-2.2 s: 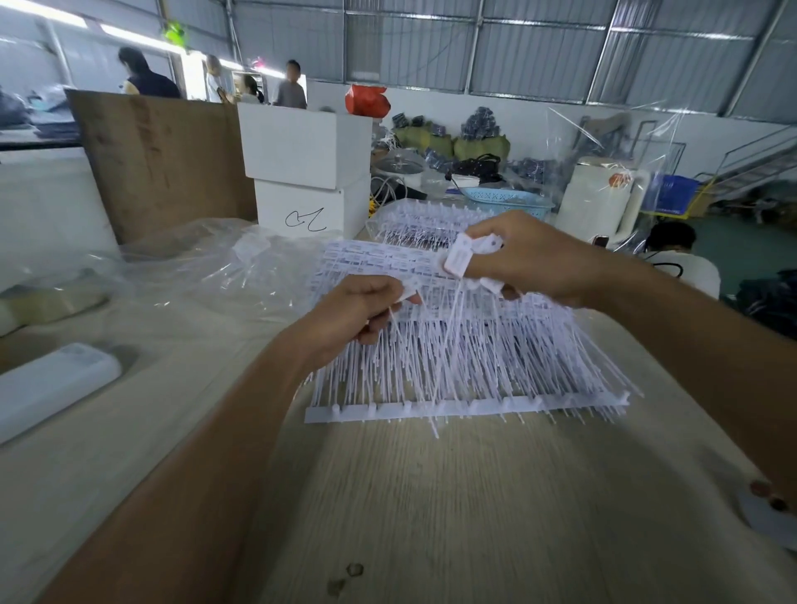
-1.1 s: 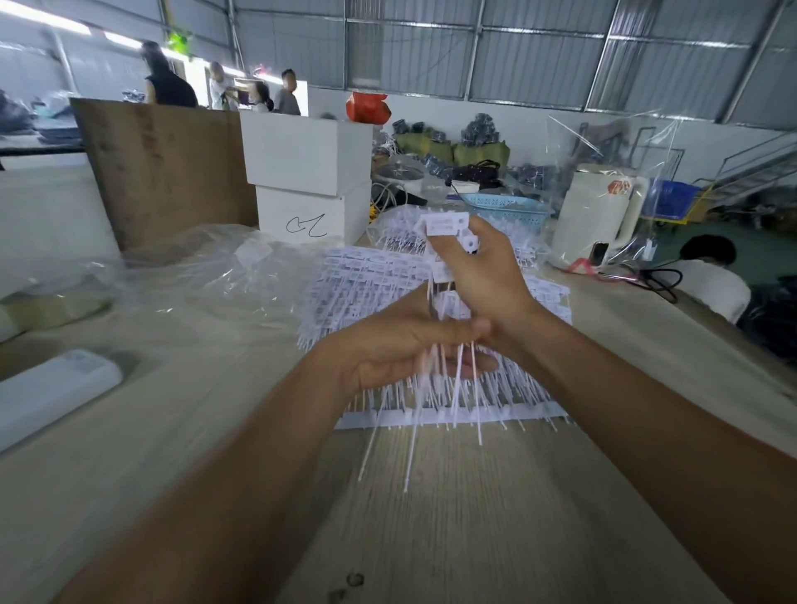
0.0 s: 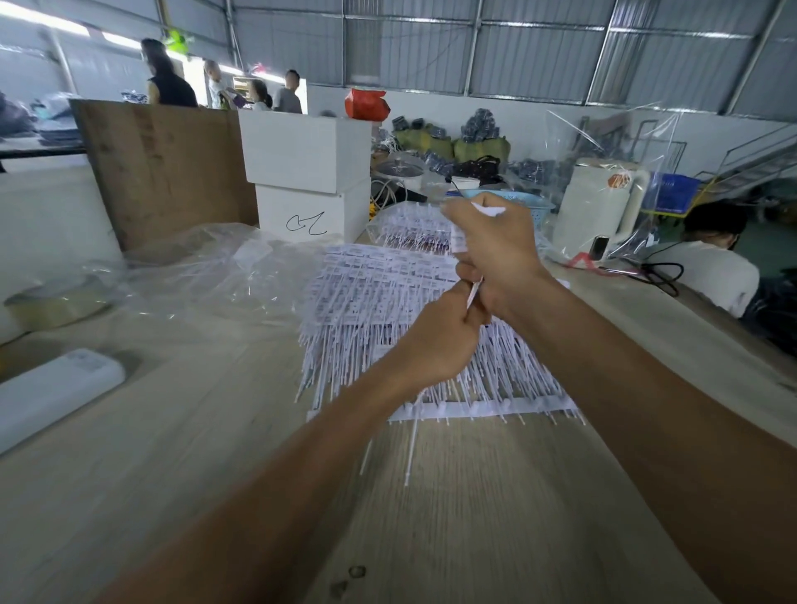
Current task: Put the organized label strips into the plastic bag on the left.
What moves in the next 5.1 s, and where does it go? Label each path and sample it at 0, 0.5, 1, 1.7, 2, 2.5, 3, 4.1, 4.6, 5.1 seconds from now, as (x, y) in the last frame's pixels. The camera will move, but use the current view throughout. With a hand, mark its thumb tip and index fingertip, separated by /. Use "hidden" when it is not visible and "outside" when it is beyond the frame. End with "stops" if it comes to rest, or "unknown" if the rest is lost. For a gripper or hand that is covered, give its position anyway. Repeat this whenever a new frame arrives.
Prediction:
bunch of white label ties: (478, 262) (440, 319) (445, 296) (452, 248) (458, 245) (483, 251) (443, 243) (115, 292) (227, 253) (229, 276)
pair of white label ties: (408, 436) (413, 354) (407, 302) (416, 250) (426, 232) hidden hidden hidden hidden hidden
clear plastic bag: (212, 276) (212, 276) (212, 276) (212, 276) (212, 276) (212, 276) (212, 276) (225, 266) (212, 262) (214, 266)
left hand: (488, 297)/(488, 312) (400, 359)/(389, 345) (404, 284)/(405, 296) (416, 235)/(421, 260) (418, 236)/(437, 220) (463, 240)/(474, 249) (446, 252)/(434, 314) (112, 292)/(107, 330) (227, 261)/(230, 267) (226, 256)/(213, 245)
right hand: (446, 212)/(477, 221) (422, 338)/(420, 340) (418, 299)/(430, 303) (416, 254)/(439, 257) (442, 197)/(439, 222) (462, 210)/(481, 220) (430, 195)/(441, 216) (243, 205)/(236, 216) (221, 212)/(231, 229) (232, 277)/(236, 206)

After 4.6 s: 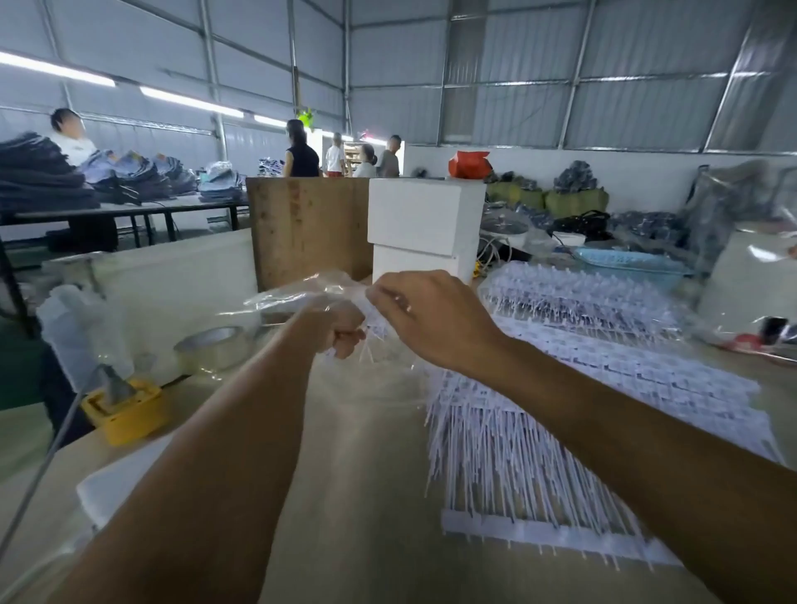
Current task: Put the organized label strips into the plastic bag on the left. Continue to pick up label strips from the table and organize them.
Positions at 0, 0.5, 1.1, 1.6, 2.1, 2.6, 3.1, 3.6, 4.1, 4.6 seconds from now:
bunch of white label ties: (359, 319) (354, 339) (354, 357) (354, 357) (354, 357) (354, 357) hidden hidden hidden hidden
clear plastic bag: (342, 326) (350, 327) (365, 360) stops
strip of white label ties: hidden hidden hidden (610, 352) (619, 346) (629, 362) (665, 336) (632, 381) (621, 327) (625, 328)
left hand: (356, 326)/(359, 333) (354, 320)/(341, 307) (599, 430)/(582, 450) (574, 394)/(535, 353) (553, 358)/(536, 323) (640, 365)/(632, 322) (696, 338)/(681, 298) (649, 395)/(633, 372) (674, 333)/(682, 334) (684, 314)/(680, 320)
right hand: (376, 291)/(380, 306) (385, 361)/(391, 286) (654, 467)/(660, 477) (702, 383)/(707, 363) (747, 337)/(753, 327) (785, 384)/(769, 385) outside/(792, 341) (762, 384)/(747, 377) (781, 329)/(753, 353) (768, 334)/(757, 334)

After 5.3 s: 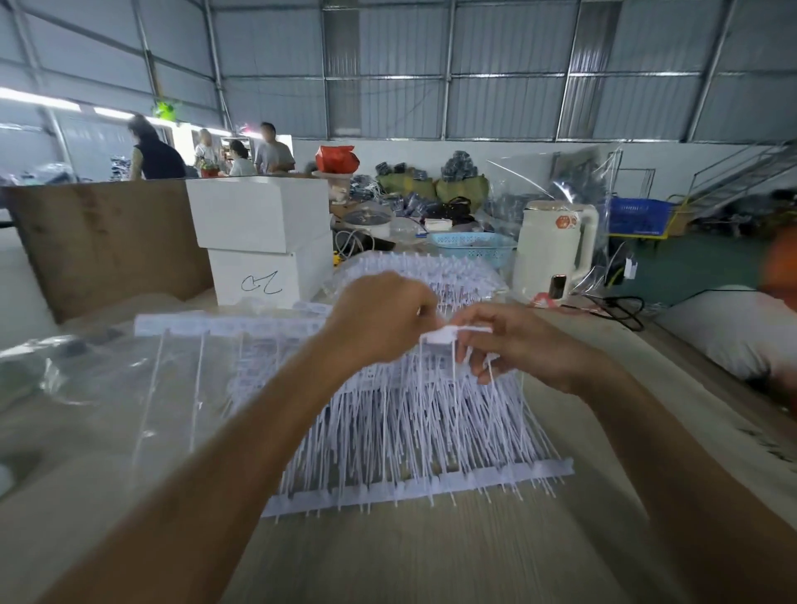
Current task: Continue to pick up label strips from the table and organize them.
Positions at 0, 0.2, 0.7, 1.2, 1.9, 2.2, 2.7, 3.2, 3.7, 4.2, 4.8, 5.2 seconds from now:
strip of white label ties: (311, 329) (323, 360) (319, 365) (314, 359) (309, 329) (310, 327) (313, 314) (341, 298) (317, 284) (320, 306) (313, 302) (332, 302)
bunch of white label ties: hidden hidden hidden hidden (482, 278) (464, 297) (453, 294) (446, 316) (522, 230) (467, 274) (463, 284) (453, 295)
left hand: (438, 313)/(421, 324) (426, 336)/(415, 345) (428, 319)/(417, 348) (427, 304)/(432, 331) (407, 320)/(425, 305) (409, 306)/(426, 297) (427, 290)/(415, 307) (417, 279)/(394, 308) (387, 252)/(387, 289) (426, 283)/(437, 287) (417, 270)/(407, 289) (407, 271)/(382, 297)
right hand: (460, 335)/(449, 336) (447, 359)/(454, 375) (441, 332)/(442, 346) (456, 320)/(448, 312) (469, 282)/(459, 271) (459, 284)/(448, 293) (437, 275)/(441, 289) (425, 305)/(436, 329) (484, 212)/(480, 221) (437, 248)/(443, 282) (424, 278)/(445, 308) (428, 290)/(441, 323)

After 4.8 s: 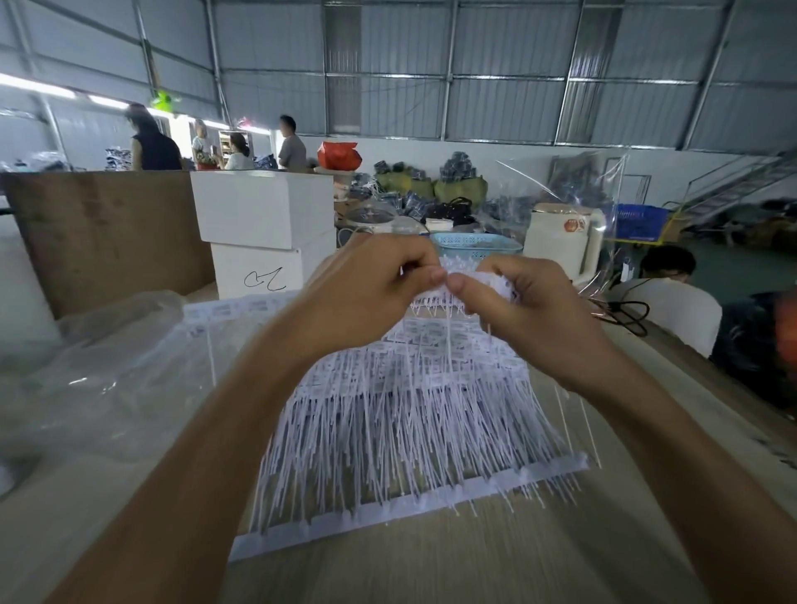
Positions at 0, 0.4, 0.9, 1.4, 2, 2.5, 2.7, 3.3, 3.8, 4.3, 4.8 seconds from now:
strip of white label ties: (336, 301) (358, 302) (349, 303) (333, 331) (355, 289) (365, 293) (370, 284) (380, 297) (395, 305) (390, 286) (380, 294)
bunch of white label ties: (491, 286) (484, 297) (605, 196) (492, 289) (515, 265) (491, 290) (499, 272) (533, 250) (501, 301) (497, 285) (495, 290)
left hand: (443, 270)/(432, 290) (434, 271)/(406, 298) (435, 282)/(406, 311) (445, 306)/(446, 271) (467, 270)/(450, 283) (437, 269)/(421, 298) (435, 263)/(426, 290) (470, 276)/(463, 289) (476, 286)/(450, 282) (439, 266)/(435, 307) (437, 270)/(413, 306)
right hand: (451, 279)/(471, 311) (458, 292)/(470, 326) (587, 177)/(563, 218) (453, 277)/(445, 299) (488, 246)/(487, 276) (453, 282)/(463, 303) (467, 249)/(468, 271) (504, 224)/(498, 262) (472, 291)/(476, 328) (475, 267)/(474, 295) (466, 276)/(457, 272)

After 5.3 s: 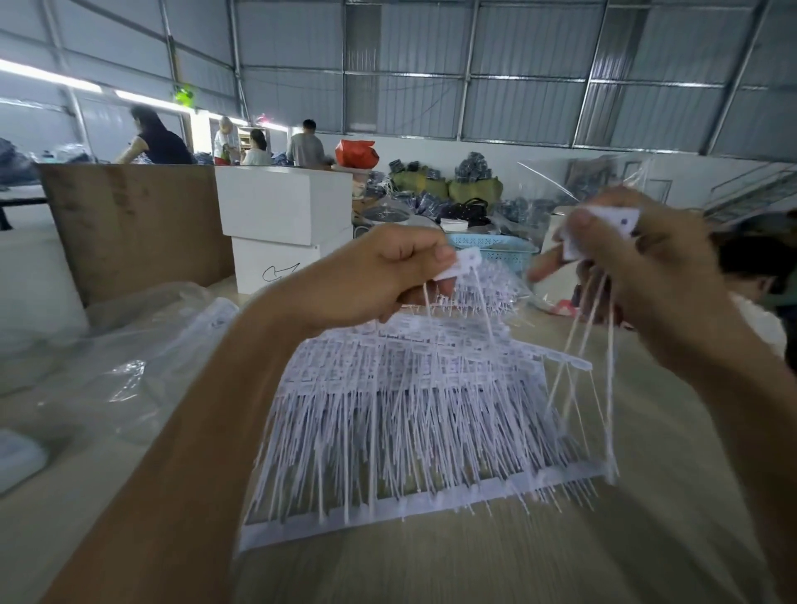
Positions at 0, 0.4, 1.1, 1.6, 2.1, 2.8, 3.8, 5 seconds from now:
strip of white label ties: (405, 280) (428, 296) (427, 301) (428, 288) (421, 286) (435, 281) (422, 297) (433, 297)
bunch of white label ties: (598, 234) (530, 267) (512, 287) (542, 262) (543, 278) (517, 280) (518, 304) (513, 287)
left hand: (449, 257)/(442, 295) (465, 293)/(454, 275) (473, 294)/(464, 282) (456, 282)/(453, 286) (459, 277)/(448, 298) (466, 274)/(456, 288) (463, 274)/(449, 291) (461, 303)/(446, 275)
right hand: (585, 205)/(567, 235) (514, 245)/(490, 282) (464, 288)/(472, 296) (503, 258)/(518, 292) (500, 262)/(523, 313) (497, 244)/(484, 318) (470, 299)/(480, 337) (491, 250)/(483, 330)

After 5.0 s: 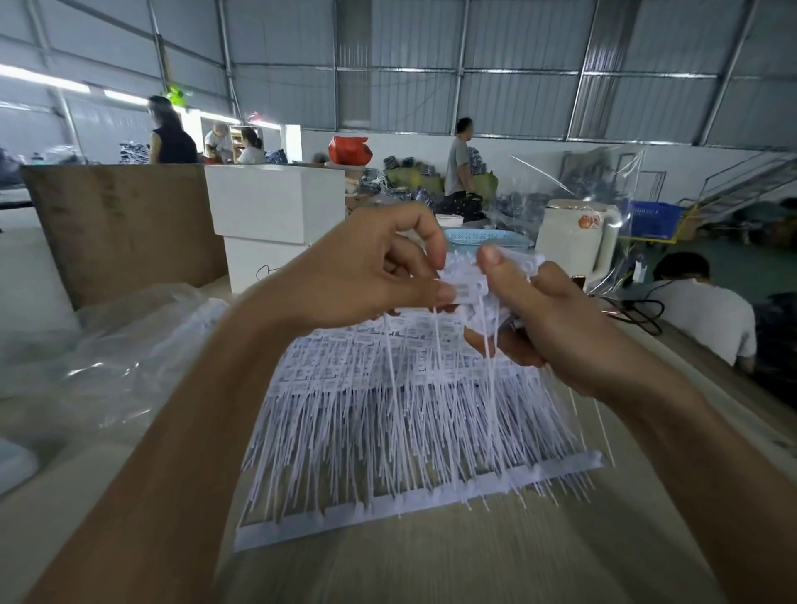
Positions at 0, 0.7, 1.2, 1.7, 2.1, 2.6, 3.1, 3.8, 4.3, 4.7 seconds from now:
strip of white label ties: (423, 294) (432, 268) (441, 264) (350, 213) (443, 297) (449, 271) (444, 265) (499, 228) (508, 259) (492, 271)
bunch of white label ties: (504, 281) (524, 273) (533, 286) (601, 214) (515, 270) (517, 277) (497, 298) (563, 254) (578, 269) (550, 251)
left hand: (452, 299)/(436, 271) (460, 262)/(445, 284) (468, 259)/(457, 278) (345, 215)/(349, 232) (449, 295)/(459, 291) (469, 275)/(451, 274) (464, 261)/(450, 280) (501, 221)/(520, 223) (529, 256)/(523, 240) (506, 268)/(501, 277)
right hand: (480, 244)/(475, 325) (474, 289)/(491, 290) (491, 265)/(494, 272) (529, 239)/(551, 234) (468, 278)/(461, 293) (457, 300)/(468, 309) (464, 307)/(475, 293) (498, 246)/(498, 248) (523, 240)/(505, 258) (504, 253)/(486, 284)

